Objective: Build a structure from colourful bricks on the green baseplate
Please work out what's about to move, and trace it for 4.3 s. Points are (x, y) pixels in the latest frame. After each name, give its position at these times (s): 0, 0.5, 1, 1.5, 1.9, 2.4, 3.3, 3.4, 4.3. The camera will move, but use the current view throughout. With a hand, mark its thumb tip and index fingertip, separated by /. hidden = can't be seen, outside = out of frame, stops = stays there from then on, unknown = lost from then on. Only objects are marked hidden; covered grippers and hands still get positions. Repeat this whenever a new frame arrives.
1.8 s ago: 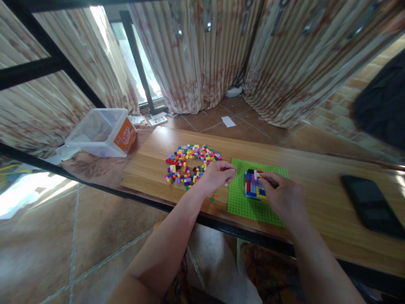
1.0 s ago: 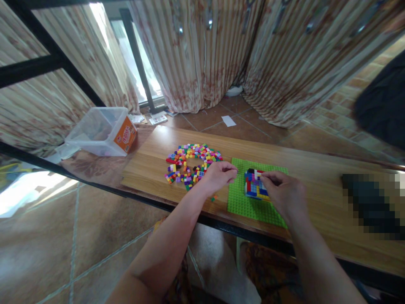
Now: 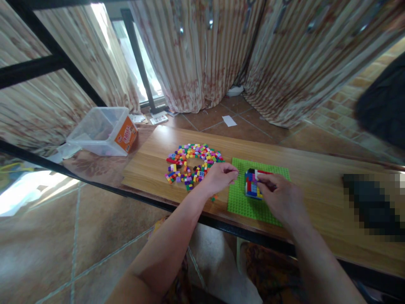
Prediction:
left hand: (237, 175)/(239, 177) (237, 176)/(239, 177) (237, 176)/(239, 178) (237, 176)/(239, 177) (237, 177)/(239, 178) (242, 177)/(246, 177) (247, 175)/(245, 176) (245, 175)/(244, 176) (242, 176)/(242, 177)
right hand: (258, 183)/(256, 179) (263, 178)/(257, 177) (263, 181)/(256, 177) (263, 179)/(257, 176) (262, 178)/(256, 175) (258, 178)/(255, 174) (265, 175)/(261, 172) (269, 175)/(265, 174) (260, 176)/(260, 176)

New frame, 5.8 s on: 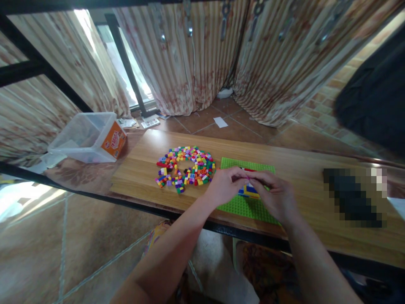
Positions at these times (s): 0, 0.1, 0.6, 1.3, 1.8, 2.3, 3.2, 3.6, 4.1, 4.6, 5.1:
left hand: (249, 180)/(250, 182) (250, 180)/(249, 181) (251, 176)/(248, 179) (237, 177)/(239, 177) (238, 181)/(239, 179) (222, 172)/(226, 172) (216, 181)/(217, 180) (219, 176)/(218, 175) (222, 172)/(224, 175) (247, 178)/(244, 182) (240, 174)/(240, 174)
right hand: (251, 180)/(245, 176) (249, 180)/(245, 176) (253, 178)/(248, 175) (252, 178)/(250, 176) (249, 179)/(251, 172) (255, 177)/(257, 169) (262, 172)/(262, 169) (261, 172)/(261, 169) (263, 170)/(262, 168) (246, 177)/(240, 175) (257, 175)/(254, 174)

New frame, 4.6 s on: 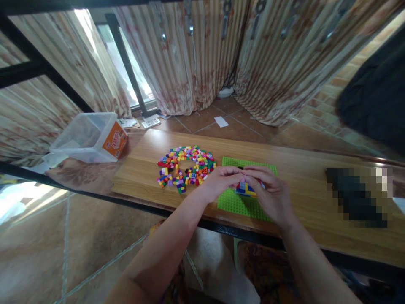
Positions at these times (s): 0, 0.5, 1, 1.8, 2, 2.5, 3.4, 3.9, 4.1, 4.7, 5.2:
left hand: (248, 178)/(245, 181) (241, 174)/(242, 174) (236, 176)/(238, 177) (237, 181)/(238, 181) (236, 181)/(239, 181) (237, 178)/(241, 172) (242, 178)/(242, 167) (236, 178)/(238, 171) (236, 179)/(239, 173) (243, 184)/(240, 171) (243, 185)/(242, 174)
right hand: (247, 177)/(241, 174) (259, 175)/(255, 174) (256, 177)/(254, 176) (251, 178)/(256, 172) (251, 177)/(255, 172) (267, 170)/(265, 168) (259, 175)/(257, 175) (260, 176)/(258, 177) (257, 176)/(258, 176) (255, 177)/(259, 174) (260, 175)/(262, 171)

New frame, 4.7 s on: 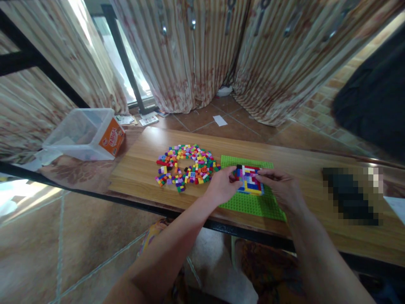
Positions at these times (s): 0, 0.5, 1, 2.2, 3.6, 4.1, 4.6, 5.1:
left hand: (242, 183)/(240, 170) (242, 184)/(241, 173) (216, 166)/(219, 161) (230, 170)/(234, 171) (235, 176)/(240, 175) stops
right hand: (255, 176)/(259, 173) (259, 174)/(262, 170) (265, 169)/(263, 171) (259, 170)/(255, 170) (265, 177)/(265, 175) (260, 178)/(261, 177) (265, 176)/(265, 174) (260, 179)/(263, 175)

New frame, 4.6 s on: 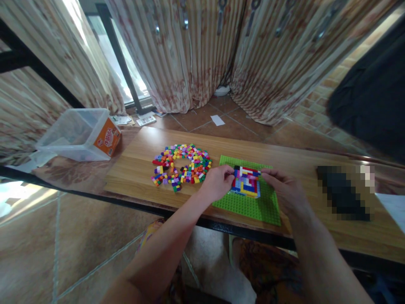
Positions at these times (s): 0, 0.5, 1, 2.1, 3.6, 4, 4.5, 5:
left hand: (232, 177)/(236, 176) (232, 178)/(236, 176) (223, 170)/(227, 169) (203, 200)/(202, 196) (218, 170)/(219, 171) stops
right hand: (259, 175)/(260, 173) (255, 178)/(258, 174) (258, 176)/(260, 173) (213, 180)/(212, 181) (242, 179)/(239, 178) (242, 178)/(239, 177) (243, 178)/(240, 177) (247, 172)/(248, 170)

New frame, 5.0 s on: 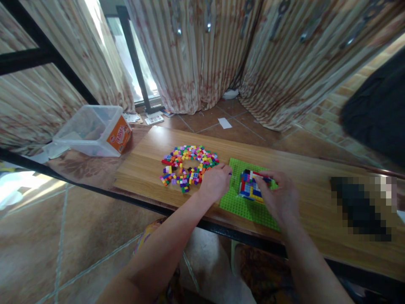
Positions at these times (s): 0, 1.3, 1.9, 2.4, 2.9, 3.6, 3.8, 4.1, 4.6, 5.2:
small green brick: hidden hidden hidden hidden hidden hidden (221, 173) (221, 173) (241, 174) hidden
left hand: (229, 174)/(230, 176) (236, 178)/(241, 174) (242, 179)/(247, 172) (239, 179)/(242, 174) (244, 187)/(245, 180) (237, 181)/(241, 177) (213, 165)/(220, 162) (219, 173)/(223, 172) (238, 175)/(241, 175) (250, 178)/(251, 179)
right hand: (258, 178)/(259, 176) (255, 177)/(251, 172) (248, 179)/(244, 177) (260, 183)/(257, 182) (256, 180)/(256, 181) (272, 173)/(267, 175) (277, 173)/(270, 174) (273, 173)/(267, 176) (263, 176)/(258, 175) (261, 179)/(255, 178)

